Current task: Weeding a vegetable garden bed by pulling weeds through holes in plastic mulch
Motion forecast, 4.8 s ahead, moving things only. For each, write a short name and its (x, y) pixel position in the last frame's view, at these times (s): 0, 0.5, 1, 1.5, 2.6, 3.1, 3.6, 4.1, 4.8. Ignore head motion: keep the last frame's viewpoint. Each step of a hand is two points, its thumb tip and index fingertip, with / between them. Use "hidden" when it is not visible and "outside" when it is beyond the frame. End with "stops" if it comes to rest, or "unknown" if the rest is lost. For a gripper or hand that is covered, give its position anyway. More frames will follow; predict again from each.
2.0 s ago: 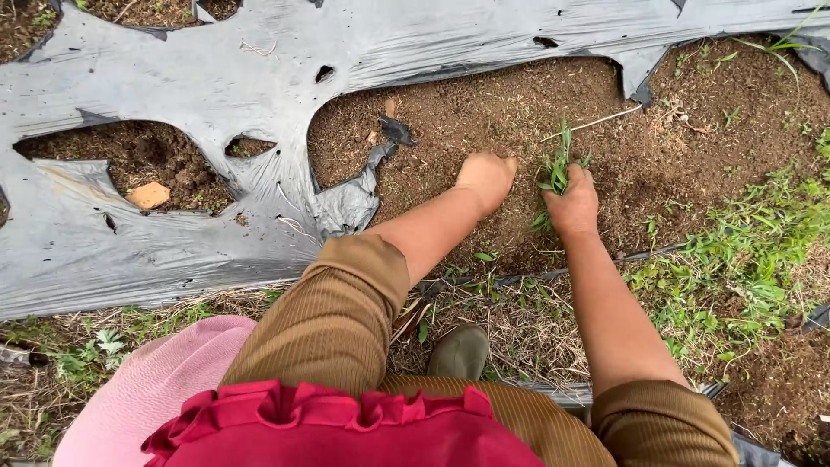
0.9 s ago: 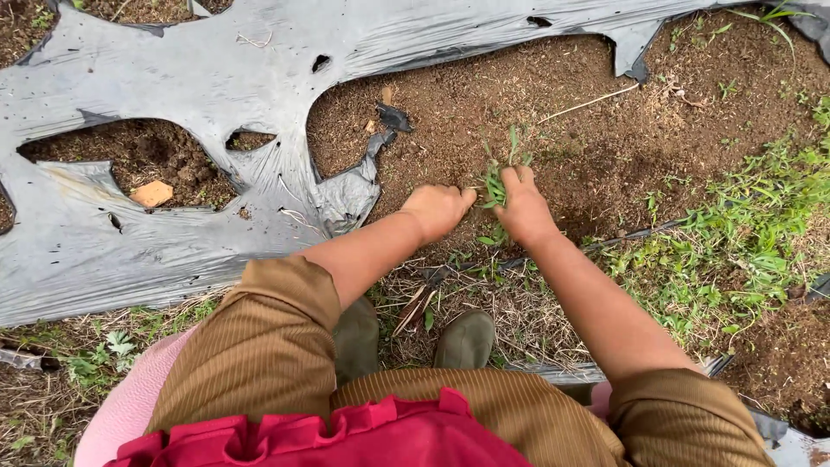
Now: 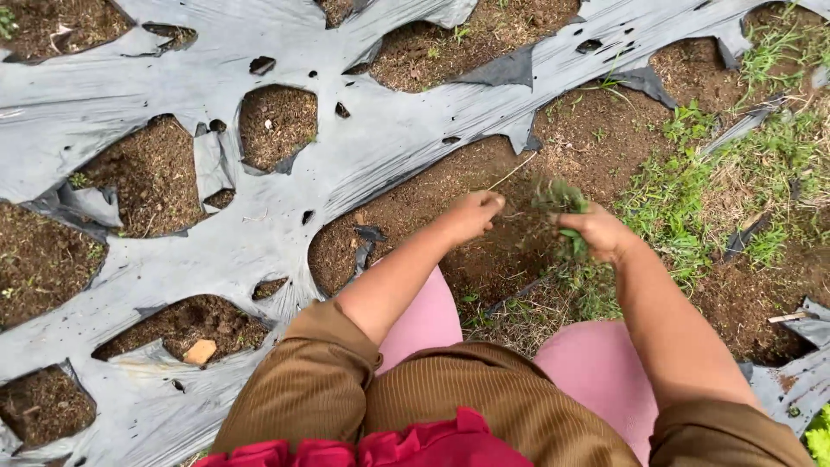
bunch of long-leaved green weeds: (565, 214) (765, 219) (787, 150) hidden hidden hidden hidden hidden hidden
bunch of leafy weeds with a pale stem: (687, 126) (687, 126) (687, 126) (687, 126) (687, 126) (690, 110) (656, 121) hidden hidden
left hand: (499, 198)/(493, 197) (497, 214)/(478, 175) (575, 183)/(511, 163) (570, 168)/(511, 154) (633, 191)/(625, 165) (628, 203)/(625, 174) (624, 211)/(622, 180) stops
right hand: (553, 219)/(554, 209) (740, 222)/(745, 210) (782, 168)/(787, 149) (681, 113)/(703, 111) (706, 123)/(712, 105) (708, 117)/(712, 106) (666, 128)/(666, 113) (684, 156)/(682, 129) (663, 170)/(661, 168)

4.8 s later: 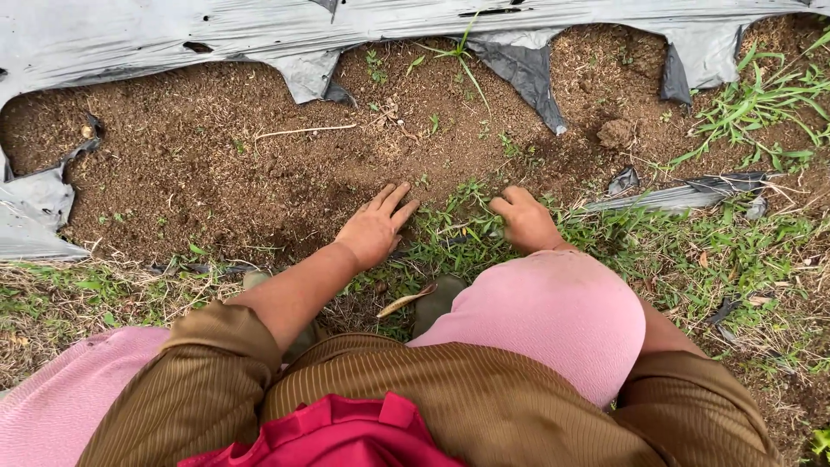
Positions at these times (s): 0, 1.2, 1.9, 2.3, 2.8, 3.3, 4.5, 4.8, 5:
bunch of leafy weeds with a pale stem: hidden (458, 163) (487, 189) (491, 170) (473, 201) (445, 219) (422, 183) (405, 166) (387, 180)
left hand: (396, 241)/(414, 203) (409, 195)/(412, 194) (431, 214)/(435, 212) (420, 203)/(436, 199) (410, 194)/(418, 192) (408, 233)/(423, 225) (356, 234)/(370, 230) (350, 195)/(354, 194) (345, 183)/(356, 174)
right hand: (500, 215)/(496, 211) (479, 179)/(453, 156) (484, 210)/(492, 180) (481, 199)/(484, 175) (471, 232)/(461, 220) (459, 236)/(451, 211) (434, 192)/(425, 172) (414, 188)/(406, 168) (408, 197)/(389, 179)

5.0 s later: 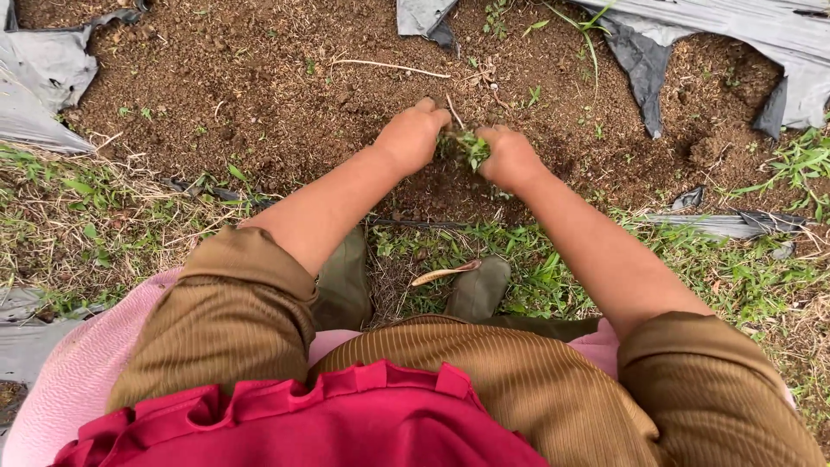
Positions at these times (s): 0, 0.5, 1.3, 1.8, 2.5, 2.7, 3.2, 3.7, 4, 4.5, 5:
bunch of leafy weeds with a pale stem: (472, 147) (484, 176) (505, 97) (600, 68) (580, 34) (595, 16) (600, 23) (529, 25) (528, 62) (467, 71) (503, 83)
left hand: (431, 140)/(445, 132) (452, 167)/(456, 162) (455, 126)/(462, 114) (483, 117)/(491, 110) (491, 113)/(520, 95) (488, 97)/(502, 91) (496, 48)/(499, 36) (487, 99)/(487, 99) (467, 70)/(470, 61) (443, 64)/(448, 24) (430, 11)/outside
right hand: (492, 170)/(474, 146) (492, 189)/(485, 171) (499, 123)/(513, 89) (583, 97)/(597, 72) (594, 66)/(593, 30) (595, 55)/(597, 25) (579, 56)/(588, 35) (539, 36)/(538, 26) (515, 87)/(525, 56) (451, 92)/(458, 51) (500, 92)/(507, 73)

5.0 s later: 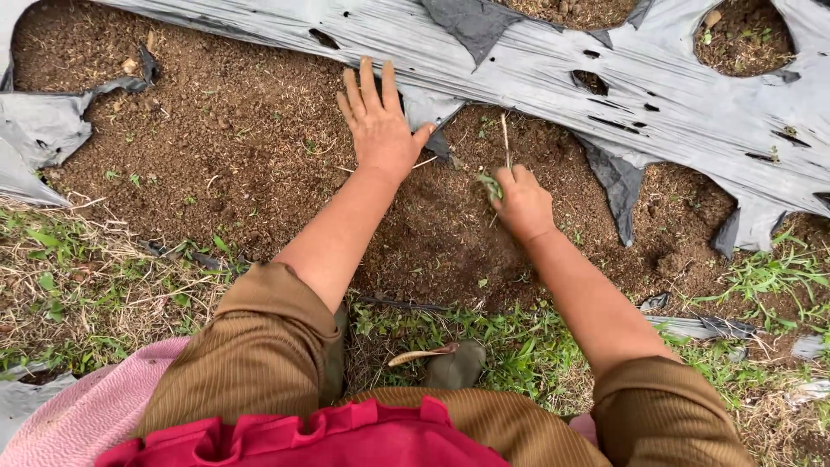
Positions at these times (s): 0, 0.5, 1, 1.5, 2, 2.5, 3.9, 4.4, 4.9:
bunch of leafy weeds with a pale stem: (494, 184) (537, 71) outside outside outside outside outside outside hidden
left hand: (433, 122)/(387, 57) (452, 134)/(422, 30) (451, 133)/(423, 32) (447, 130)/(426, 34) (451, 136)/(426, 38) (452, 133)/(425, 36) (456, 135)/(428, 26) (695, 283)/(716, 300) (658, 286)/(663, 291)
right hand: (491, 191)/(498, 176) (514, 76)/(518, 65) outside outside outside outside outside outside outside

